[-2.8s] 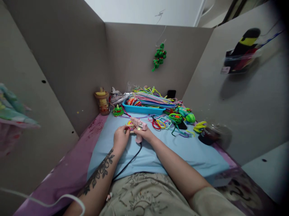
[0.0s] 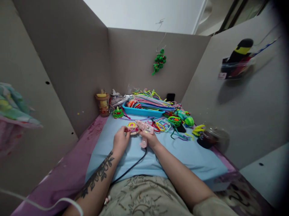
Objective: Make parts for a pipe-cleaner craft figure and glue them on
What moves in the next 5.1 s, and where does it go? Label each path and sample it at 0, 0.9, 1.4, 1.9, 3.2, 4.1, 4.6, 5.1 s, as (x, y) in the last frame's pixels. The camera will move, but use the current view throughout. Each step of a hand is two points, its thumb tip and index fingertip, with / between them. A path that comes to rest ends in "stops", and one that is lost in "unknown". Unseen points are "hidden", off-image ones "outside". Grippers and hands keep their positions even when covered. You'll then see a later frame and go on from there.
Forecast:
pink hot glue gun: (145, 129) (140, 127) stops
right hand: (139, 133)/(138, 124) (135, 131)/(132, 121) stops

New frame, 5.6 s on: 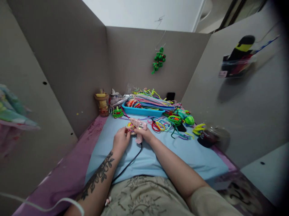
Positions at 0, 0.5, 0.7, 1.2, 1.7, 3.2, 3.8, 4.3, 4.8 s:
left hand: (129, 131)/(129, 132) (129, 131)/(128, 133) (129, 131)/(127, 132) (128, 131)/(127, 132) (128, 130)/(127, 132) (128, 130)/(128, 131) (128, 130)/(127, 131) (128, 130)/(127, 131) (121, 130)/(119, 130)
right hand: (134, 131)/(132, 123) (134, 131)/(132, 123) (133, 131)/(132, 124) (133, 131)/(131, 123) (133, 131)/(131, 124) (133, 131)/(131, 125) (133, 132)/(131, 124) (133, 132)/(130, 122) (138, 128)/(138, 120)

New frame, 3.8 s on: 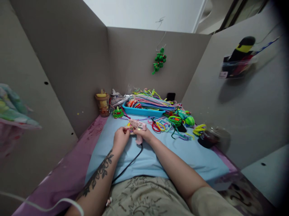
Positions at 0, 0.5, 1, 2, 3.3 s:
pink hot glue gun: (140, 127) (139, 127) (144, 126) (146, 125) (146, 130)
left hand: (128, 130)/(128, 131) (129, 130)/(128, 131) (122, 130)/(119, 130) (111, 127)/(110, 124) (126, 129)/(124, 128)
right hand: (133, 132)/(131, 124) (133, 132)/(131, 122) (139, 128)/(138, 120) (142, 126)/(142, 121) (140, 132)/(137, 126)

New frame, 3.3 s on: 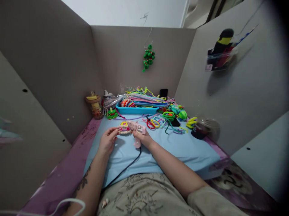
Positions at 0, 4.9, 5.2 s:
left hand: (119, 130)/(117, 129) (126, 138)/(129, 137) (125, 137)/(128, 136)
right hand: (132, 132)/(129, 126) (134, 136)/(132, 134) (134, 133)/(132, 130)

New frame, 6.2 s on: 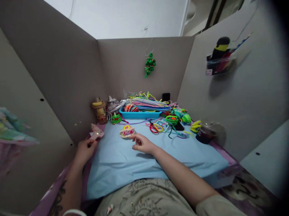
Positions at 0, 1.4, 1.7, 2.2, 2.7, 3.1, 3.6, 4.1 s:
right hand: (132, 148)/(129, 139) (136, 140)/(134, 141) (135, 140)/(133, 141) (136, 133)/(136, 134) (134, 131)/(133, 132) (133, 132)/(131, 133) (133, 131)/(131, 132) (135, 131)/(132, 131)

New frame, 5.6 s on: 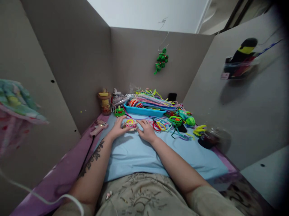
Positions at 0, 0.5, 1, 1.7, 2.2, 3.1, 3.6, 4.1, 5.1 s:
purple pipe cleaner: (140, 119) (140, 119) (140, 119) (137, 119) (127, 113) (115, 116) (121, 118) stops
purple pipe cleaner: hidden hidden hidden hidden hidden (182, 133) (176, 127) (179, 112) (219, 123)
left hand: (128, 127)/(127, 118) (131, 131)/(127, 116) (132, 131)/(126, 116) (116, 117)/(114, 113) (108, 116)/(109, 116) (113, 113)/(111, 115) (114, 113)/(113, 115) stops
right hand: (138, 130)/(136, 121) (136, 131)/(135, 119) (140, 131)/(137, 119) (146, 117)/(145, 115) (138, 114)/(137, 115) (147, 123)/(145, 124) (174, 129)/(171, 126) (174, 114)/(173, 116) (186, 113)/(186, 111)

